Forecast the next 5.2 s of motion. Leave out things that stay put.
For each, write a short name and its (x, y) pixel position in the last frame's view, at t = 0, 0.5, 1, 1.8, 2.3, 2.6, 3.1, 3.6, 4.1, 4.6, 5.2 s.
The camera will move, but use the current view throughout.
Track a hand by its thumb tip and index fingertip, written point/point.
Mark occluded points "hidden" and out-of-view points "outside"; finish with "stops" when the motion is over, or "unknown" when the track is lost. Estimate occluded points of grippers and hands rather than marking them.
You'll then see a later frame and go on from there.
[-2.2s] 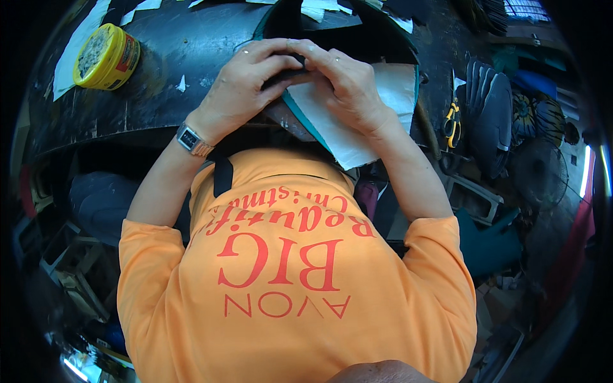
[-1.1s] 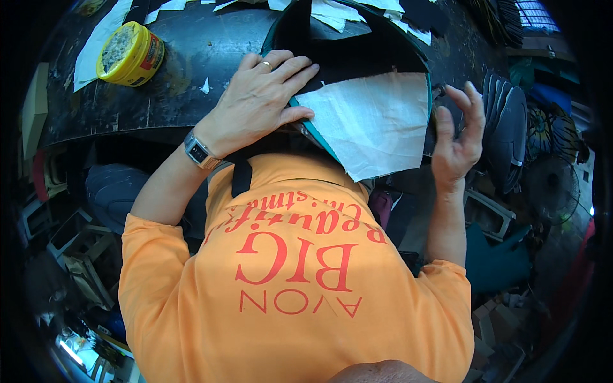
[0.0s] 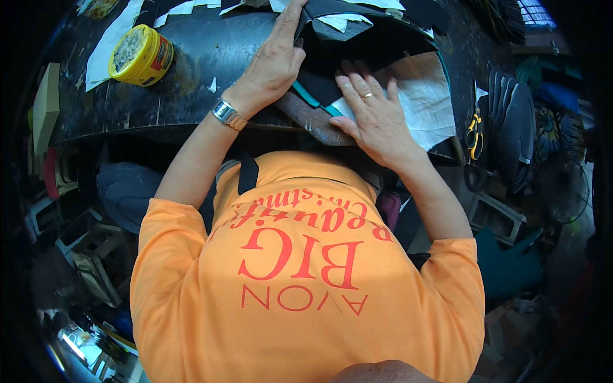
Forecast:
black shoe upper with white lining: (369, 72) (362, 75) (359, 75) (358, 72) (356, 68) (364, 62) (340, 87) (338, 90) (347, 84) (345, 87) (344, 89)
wooden-handled hammer: (456, 146) (456, 146) (489, 83) (355, 116) (359, 84) (318, 57) (429, 86) (354, 90) (367, 48) (379, 63) (375, 63)
left hand: (295, 45)/outside (330, 32)/(344, 2) (312, 37)/(331, 7) (310, 44)/(330, 10) (320, 35)/(329, 9) (307, 25)/(314, 6) (322, 22)/(318, 11) (342, 18)/(335, 11) (364, 18)/(356, 14) (367, 20)/(356, 16) (395, 30)/(382, 18)
right hand: (338, 117)/(342, 74) (394, 121)/(406, 84) (480, 105)/(488, 88) (362, 137)/(364, 114) (367, 106)/(368, 80) (334, 82)/(333, 56) (405, 119)/(417, 75) (361, 114)/(361, 82) (373, 75)/(378, 48) (388, 86)/(391, 60) (376, 79)/(381, 53)

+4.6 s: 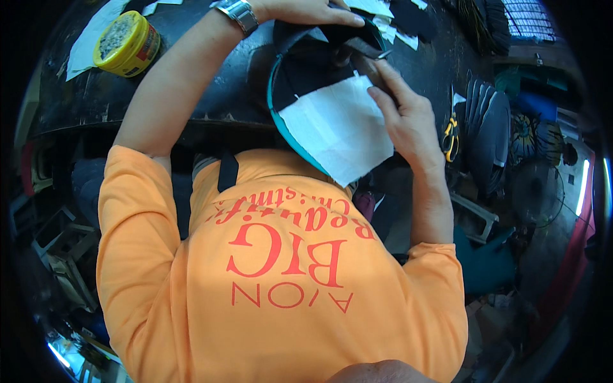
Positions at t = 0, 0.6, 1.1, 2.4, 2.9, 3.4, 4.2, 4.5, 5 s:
black shoe upper with white lining: (329, 88) (329, 90) (328, 93) (312, 86) (308, 91) (312, 94) (346, 4) (327, 58) (327, 68)
wooden-handled hammer: (367, 67) (362, 66) (364, 96) (390, 88) (392, 97) (353, 111) (436, 103) (417, 105) (430, 111)
left hand: (358, 25)/(347, 19) (386, 37)/(374, 24) (359, 23)/(352, 19) (356, 20)/(336, 11) (351, 16)/(336, 7) (344, 9)/(342, 7) outside (336, 160)/(351, 160) (238, 47)/(242, 27)
right hand: (371, 89)/(377, 64) (359, 82)/(366, 57) (371, 121)/(374, 95) (385, 105)/(397, 81) (384, 119)/(393, 94) (357, 126)/(361, 101) (424, 119)/(436, 106) (414, 121)/(426, 109) (379, 113)/(402, 76)

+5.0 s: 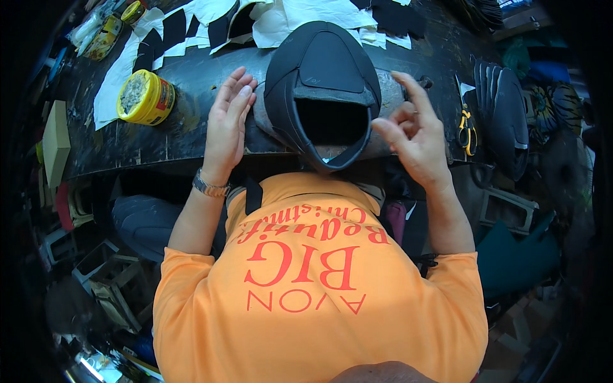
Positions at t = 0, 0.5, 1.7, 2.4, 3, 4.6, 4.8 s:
black shoe upper with white lining: (322, 91) (327, 100) (317, 91) (310, 92) (315, 109) (322, 122) (320, 122)
yellow-handled scissors: (466, 120) (466, 120) (466, 119) (429, 119) (392, 127) (399, 120) (397, 121)
left hand: (241, 88)/(241, 68) (240, 88)/(256, 68) (334, 234)/(360, 214) (328, 69)/(338, 56) (333, 75)/(333, 36) (332, 89)/(335, 78) (331, 84)/(334, 79)
right hand: (378, 123)/(394, 81) (403, 123)/(398, 74) (464, 140)/(473, 135) (421, 143)/(428, 129) (385, 164)/(412, 141) (403, 158)/(426, 139) (399, 157)/(419, 139)

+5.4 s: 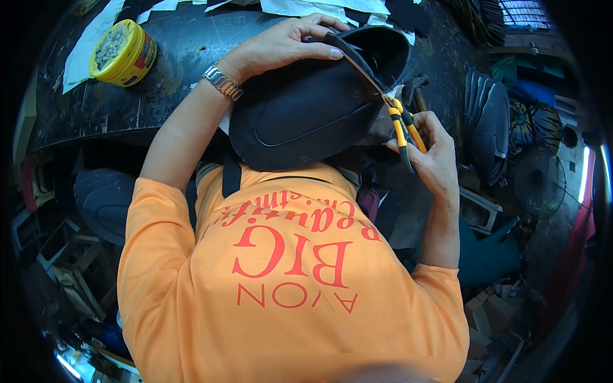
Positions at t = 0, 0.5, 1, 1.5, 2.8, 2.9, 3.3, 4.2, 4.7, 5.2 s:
black shoe upper with white lining: (314, 101) (315, 101) (314, 100) (313, 100) (359, 106) (381, 93) (474, 101) (493, 98) stops
yellow-handled scissors: (395, 108) (394, 102) (393, 96) (384, 87) (442, 122) stops
thin black strip of material: hidden hidden hidden hidden hidden hidden (322, 59) (322, 59) (322, 59) (299, 43)
left hand: (338, 57)/(340, 56) (337, 56)/(339, 55) (333, 54)/(336, 58) (330, 53)/(341, 57) (356, 112)/(365, 102) (362, 136)/(373, 130) (288, 78)/(306, 59) (281, 82)/(288, 51) (222, 49)/(233, 36) (273, 68)/(270, 45)
right hand: (390, 142)/(410, 130) (391, 137)/(412, 124) (394, 130)/(414, 116) (388, 122)/(408, 107) (446, 88)/(457, 70) (423, 79)/(424, 50) (508, 159)/(514, 148) (489, 118)/(510, 127) (274, 121)/(258, 85) (337, 52)/(328, 43)

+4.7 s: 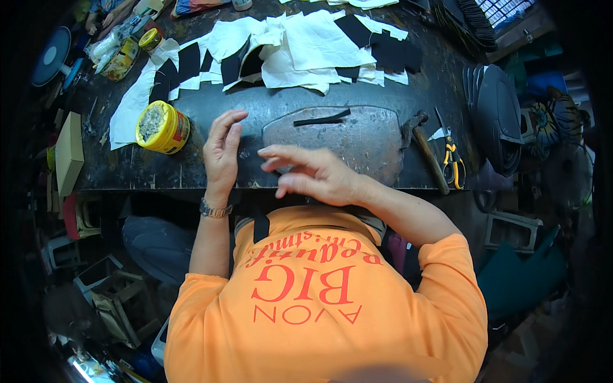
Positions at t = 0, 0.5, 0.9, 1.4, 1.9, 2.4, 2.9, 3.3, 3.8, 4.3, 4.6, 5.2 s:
thin black strip of material: (322, 120) (305, 109) (271, 126) (258, 113) (236, 151) (230, 151) stops
left hand: (239, 126)/(246, 113) (283, 136)/(278, 117) (245, 125)/(251, 116) (243, 127)/(229, 110) (206, 161)/(204, 155) (223, 259)/(215, 251) (229, 271)/(206, 263) (227, 265)/(203, 261) (226, 267)/(206, 269) (221, 263)/(206, 269) (220, 263)/(206, 267) (221, 259)/(200, 263)
right hand: (286, 182)/(270, 154) (336, 111)/(326, 105) (281, 133)/(272, 127) (263, 120)/(256, 88) (258, 122)/(261, 121) (257, 127)/(253, 123) (255, 129)/(253, 125) (255, 131)/(252, 126) (255, 135)/(251, 130) stops

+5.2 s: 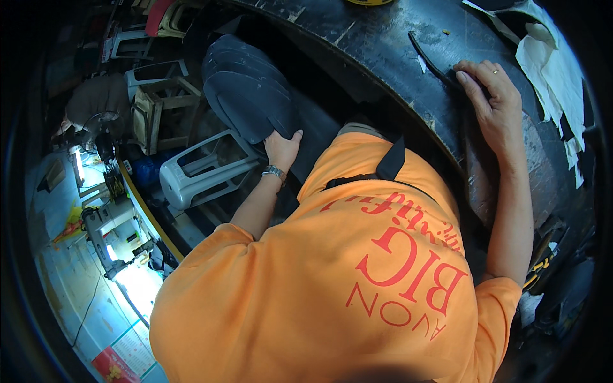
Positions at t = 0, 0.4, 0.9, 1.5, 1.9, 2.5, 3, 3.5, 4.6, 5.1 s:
stack of black teal-lined shoe uppers: (247, 88) (243, 92) (248, 88) (209, 89) (527, 75) (539, 205) (542, 161) (589, 237) (592, 234) (589, 253)
black shoe upper with teal lining: hidden hidden hidden hidden hidden hidden hidden hidden (585, 245) (557, 200)
left hand: (299, 133)/(275, 121) (292, 134)/(269, 129) (294, 132)/(279, 129) (208, 134)/(223, 97) (442, 170)/(482, 105) (510, 170)/(520, 147) (523, 30)/(539, 85) (465, 50)/(486, 62) (473, 151)/(486, 148) (515, 155)/(528, 104)
right hand: (463, 77)/(462, 68) (463, 77)/(462, 67) (463, 75)/(461, 66) (490, 65)/(485, 48) unknown

